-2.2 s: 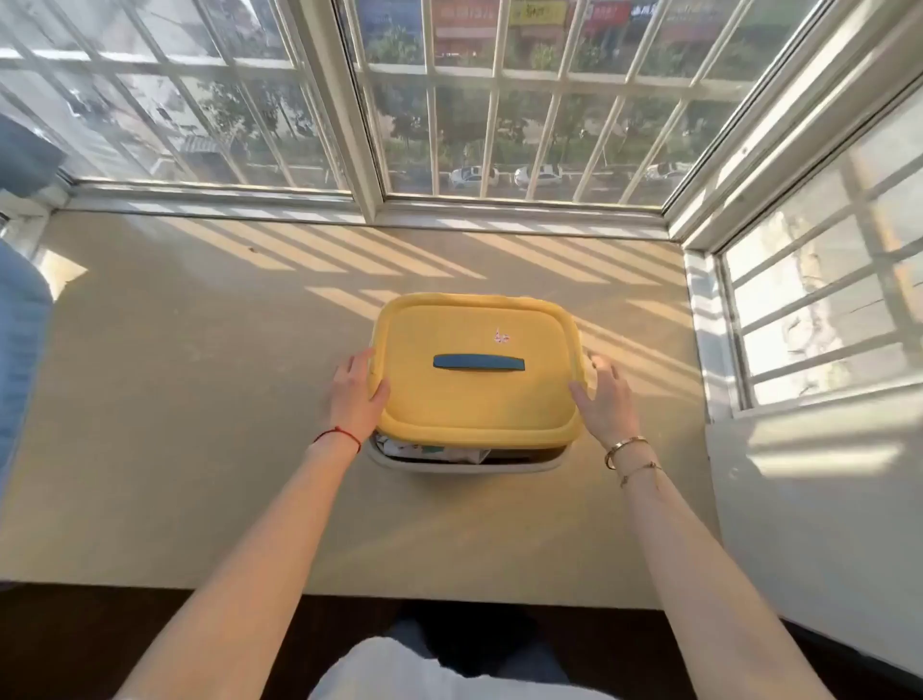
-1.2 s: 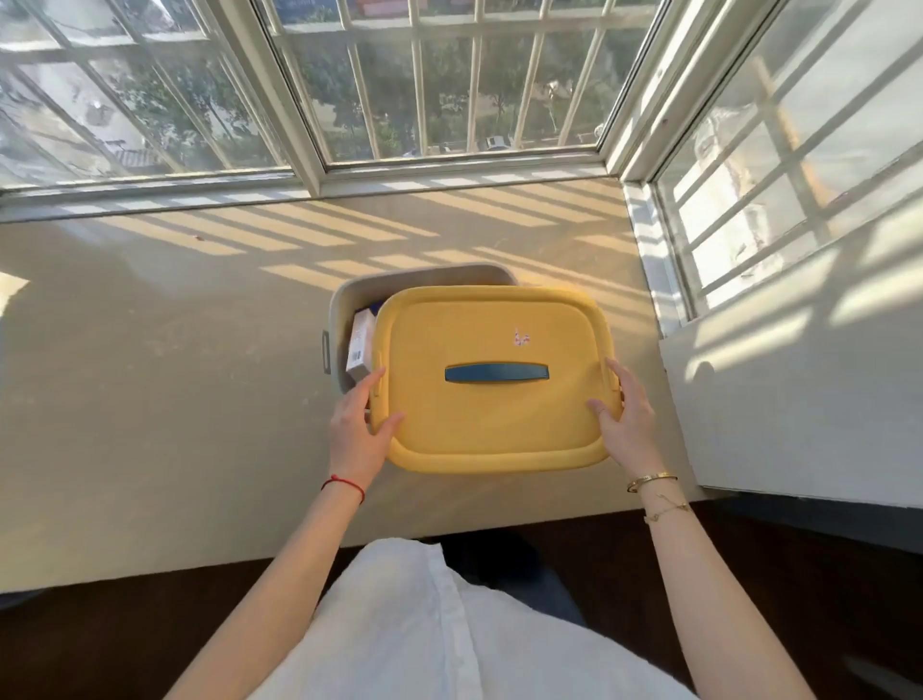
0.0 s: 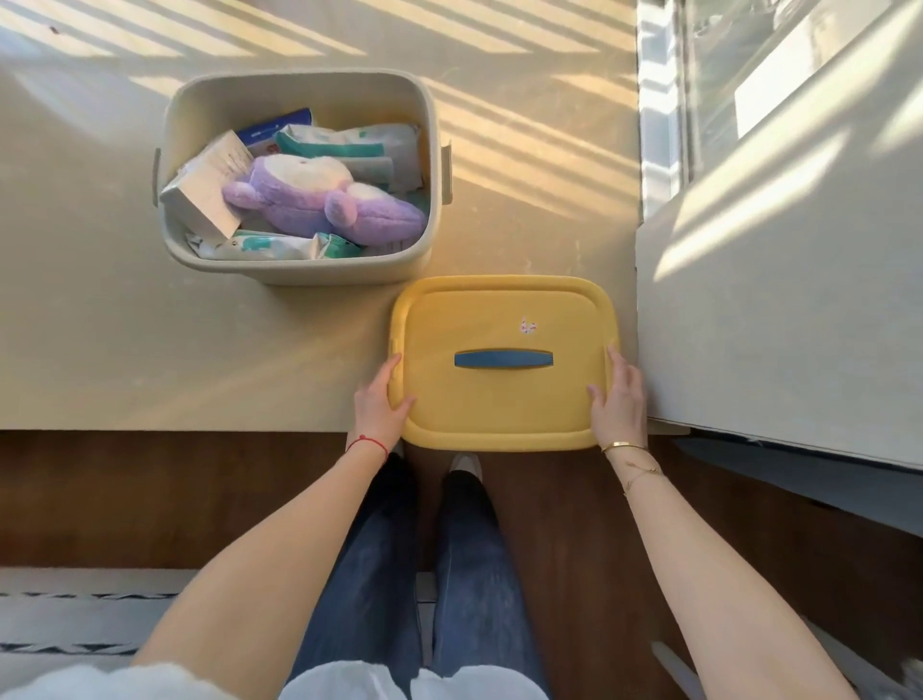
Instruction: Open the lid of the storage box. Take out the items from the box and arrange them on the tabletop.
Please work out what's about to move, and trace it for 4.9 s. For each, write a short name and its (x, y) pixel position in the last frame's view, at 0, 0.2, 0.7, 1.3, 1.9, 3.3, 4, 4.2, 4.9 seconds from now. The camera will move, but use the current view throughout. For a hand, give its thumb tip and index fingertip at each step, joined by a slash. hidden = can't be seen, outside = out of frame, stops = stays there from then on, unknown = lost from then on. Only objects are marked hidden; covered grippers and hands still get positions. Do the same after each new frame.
purple plush bear: (323, 202) (323, 202) (323, 202) (323, 202) (327, 200) (304, 211) (226, 165) (204, 181) outside
tall white carton: (209, 186) (209, 186) (209, 186) (209, 186) (214, 159) (154, 202) (59, 193) (30, 203) outside
left hand: (413, 397)/(397, 355) (411, 398)/(396, 357) (269, 363)/(268, 331) (104, 186)/(97, 146) (209, 185)/(206, 146) (132, 234)/(106, 173) (40, 257)/outside (7, 278)/outside outside
right hand: (594, 387)/(612, 349) (590, 388)/(608, 352) (514, 341)/(525, 304) (310, 196)/(325, 150) (333, 167)/(351, 154) (275, 203)/(313, 149) (189, 198)/(252, 85) (171, 216)/(206, 87) outside

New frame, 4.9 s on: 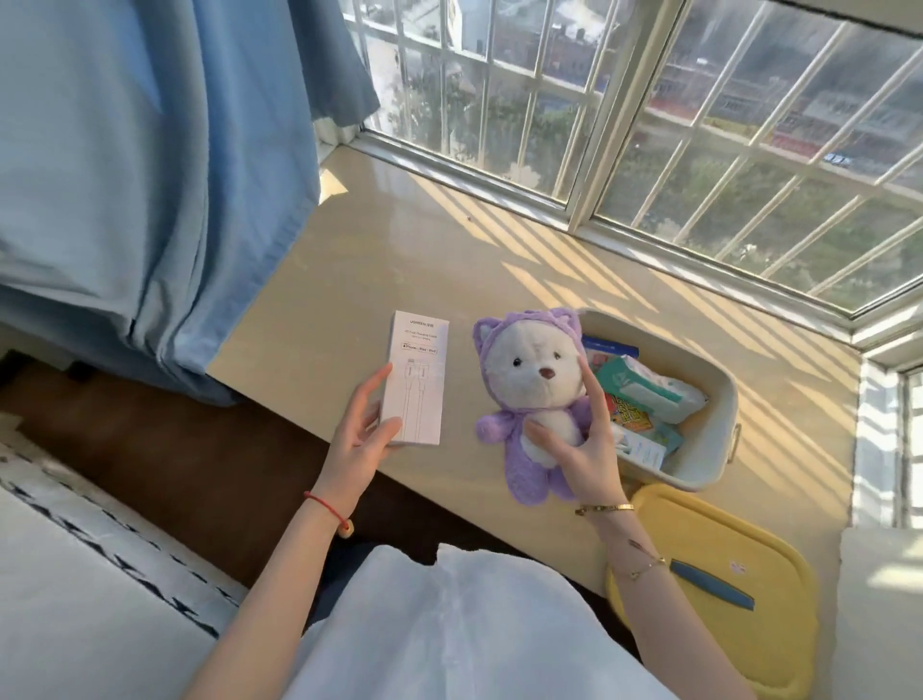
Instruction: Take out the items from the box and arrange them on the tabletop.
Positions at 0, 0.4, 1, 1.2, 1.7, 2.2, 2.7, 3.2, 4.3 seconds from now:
purple plush bear: (535, 401) (335, 350) (329, 274) (351, 243) (371, 260) (374, 264) (381, 270) stops
tall white carton: (415, 378) (223, 322) (242, 231) (279, 210) (323, 239) (326, 249) stops
left hand: (404, 420)/(392, 369) (197, 361)/(193, 310) (220, 252)/(221, 213) (258, 228)/(262, 194) (304, 251)/(311, 227) (304, 261)/(312, 237) (250, 237)/(262, 223) (248, 287)/(268, 276) (505, 389)/(526, 370)
right hand: (532, 425)/(575, 360) (319, 366)/(373, 313) (313, 273)/(359, 241) (338, 244)/(373, 214) (357, 258)/(392, 243) (355, 269)/(395, 251) (364, 291)/(381, 273) (395, 398)/(417, 373) (644, 475)/(662, 450)

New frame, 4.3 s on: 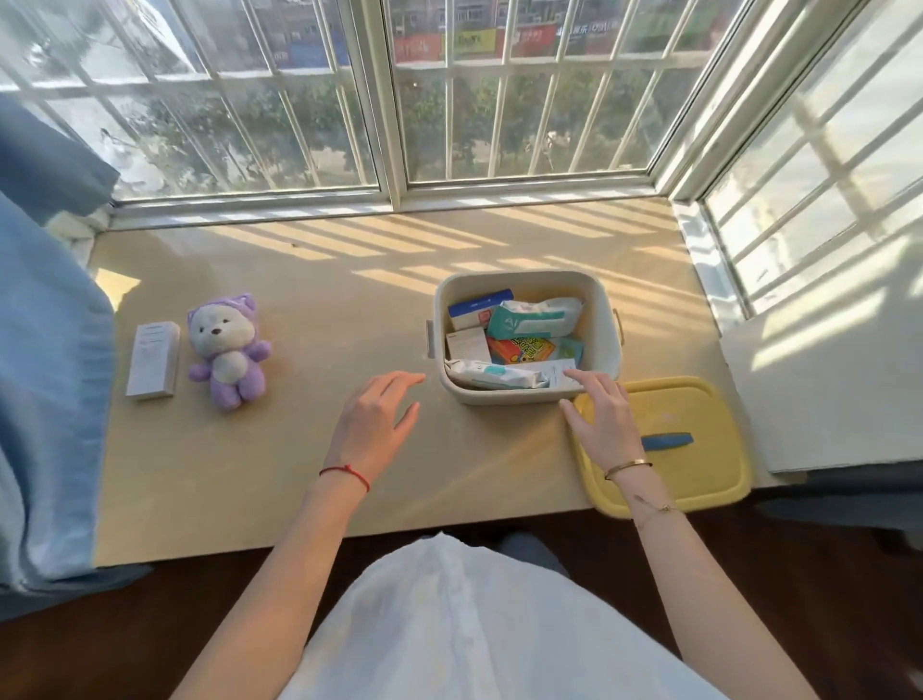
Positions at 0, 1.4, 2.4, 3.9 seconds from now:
tall white carton: (548, 374) (550, 354) (520, 351) (102, 348)
teal and white wipes pack: (490, 375) (501, 327) (414, 388) (50, 464)
left hand: (411, 406)/(419, 378) (479, 337)/(480, 325) (393, 411)/(382, 384) outside
right hand: (564, 404)/(566, 374) (559, 346)/(545, 344) (538, 368)/(531, 340) (94, 366)/(102, 343)

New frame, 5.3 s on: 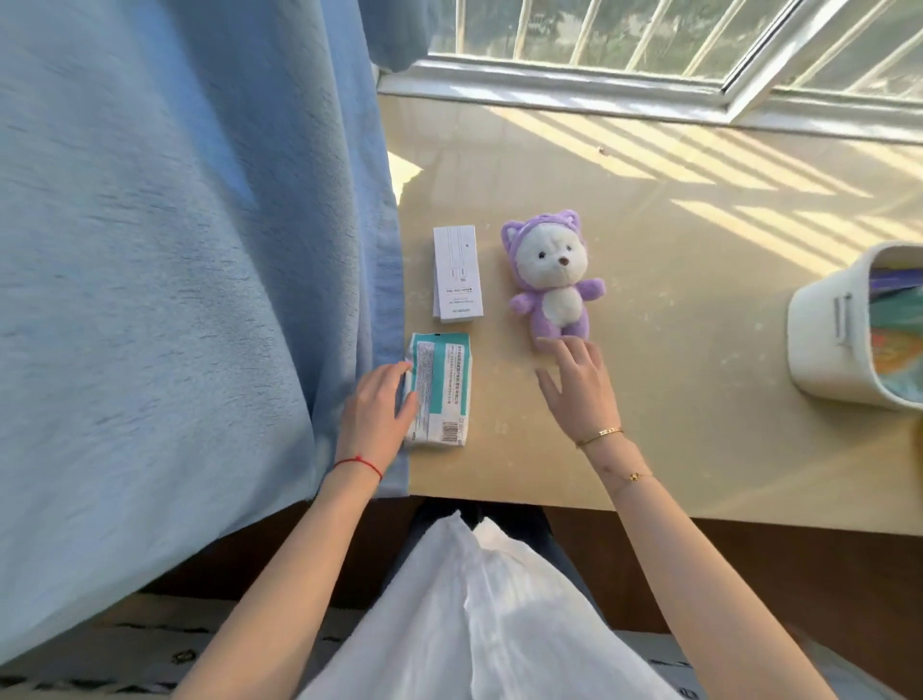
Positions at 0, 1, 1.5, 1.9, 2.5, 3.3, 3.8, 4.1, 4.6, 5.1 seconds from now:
teal and white wipes pack: (898, 309) (898, 309) (898, 309) (898, 309) (898, 309) (895, 313) outside outside outside outside
white and blue medicine box: (839, 342) (839, 342) (839, 342) (839, 342) (839, 342) (837, 347) (875, 340) (913, 337) outside outside
left hand: (414, 390)/(409, 365) (734, 585)/(752, 563) outside outside outside (847, 365)/(832, 343) (875, 362)/(878, 326) (909, 360)/(912, 319) outside outside
right hand: (542, 374)/(544, 345) outside outside outside outside outside outside outside outside outside

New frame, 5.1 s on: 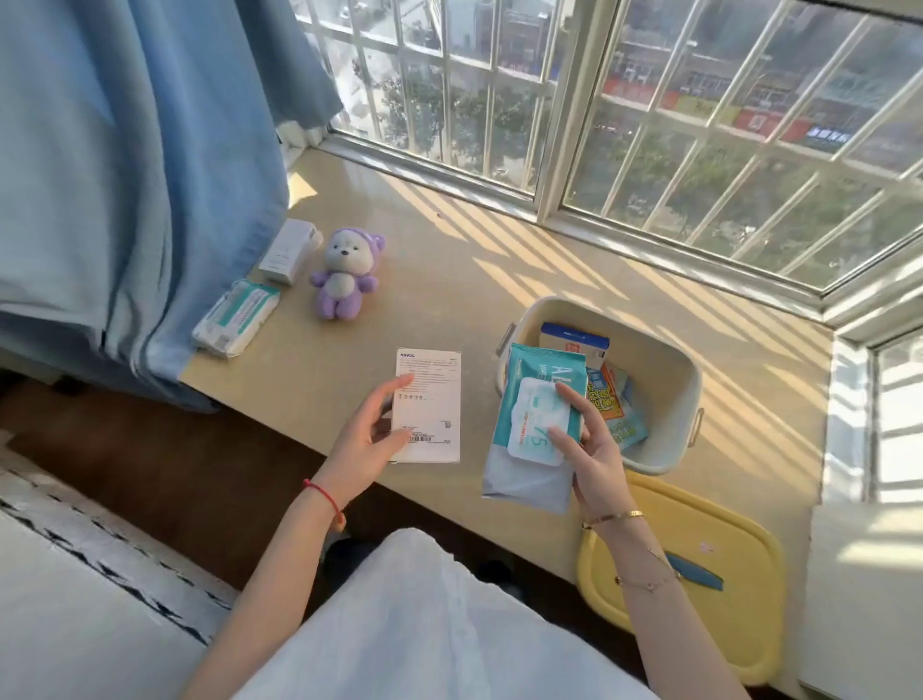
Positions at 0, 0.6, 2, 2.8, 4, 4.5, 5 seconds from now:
teal and white wipes pack: (535, 426) (287, 395) (227, 300) (237, 309) stops
white and blue medicine box: (427, 406) (142, 381) (135, 272) (206, 296) (306, 351) stops
left hand: (410, 434)/(413, 380) (118, 406)/(114, 353) (106, 279)/(118, 246) (175, 300)/(191, 271) (243, 329)/(259, 310) (181, 326)/(202, 309) (289, 418)/(311, 404)
right hand: (548, 430)/(557, 390) (258, 391)/(281, 360) (204, 283)/(215, 267) (264, 320)/(283, 300) (340, 371)/(354, 350) (300, 435)/(321, 413) (401, 593)/(428, 572)

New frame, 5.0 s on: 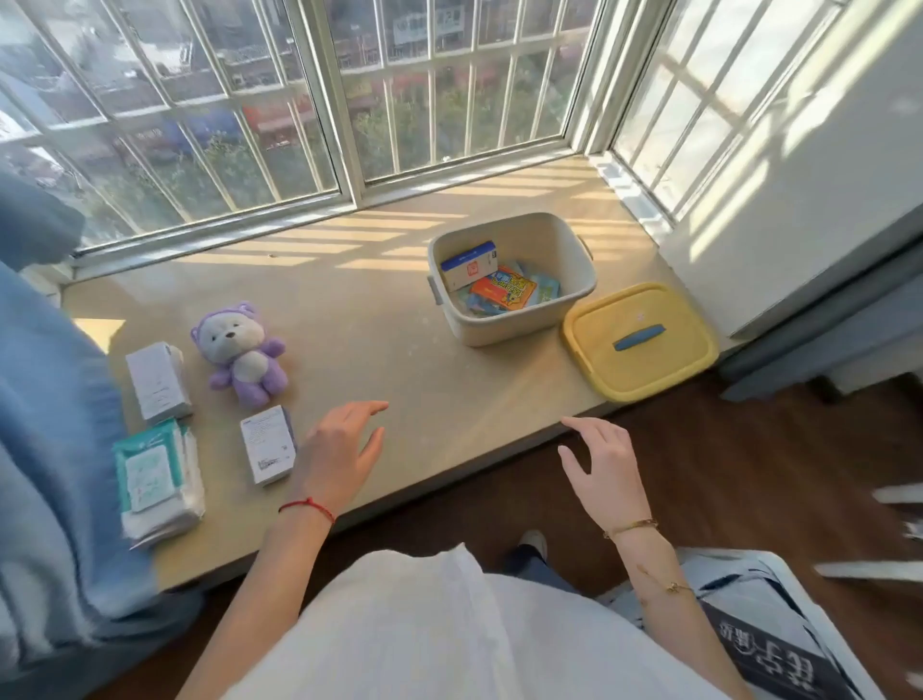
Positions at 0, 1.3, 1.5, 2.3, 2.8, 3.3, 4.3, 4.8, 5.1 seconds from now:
white and blue medicine box: (469, 264) (469, 264) (473, 260) (473, 269) (476, 260) (454, 294) (236, 435) (263, 432) (264, 439)
orange packet: (505, 290) (505, 290) (505, 290) (504, 286) (542, 265) (531, 251) (323, 385) (326, 393) (333, 408)
left hand: (378, 433)/(384, 408) (475, 255)/(473, 241) (473, 268)/(470, 254) (466, 270)/(476, 264) (473, 268)/(478, 246) (463, 310)/(456, 286) (213, 462)/(212, 436) (244, 452)/(243, 431) (245, 460)/(247, 439)
right hand: (564, 449)/(564, 422) (547, 250)/(537, 239) (530, 268)/(521, 258) (528, 281)/(516, 280) (564, 265)/(539, 251) (545, 254)/(533, 230) (332, 388)/(327, 365) (337, 398)/(333, 379) (348, 416)/(347, 397)

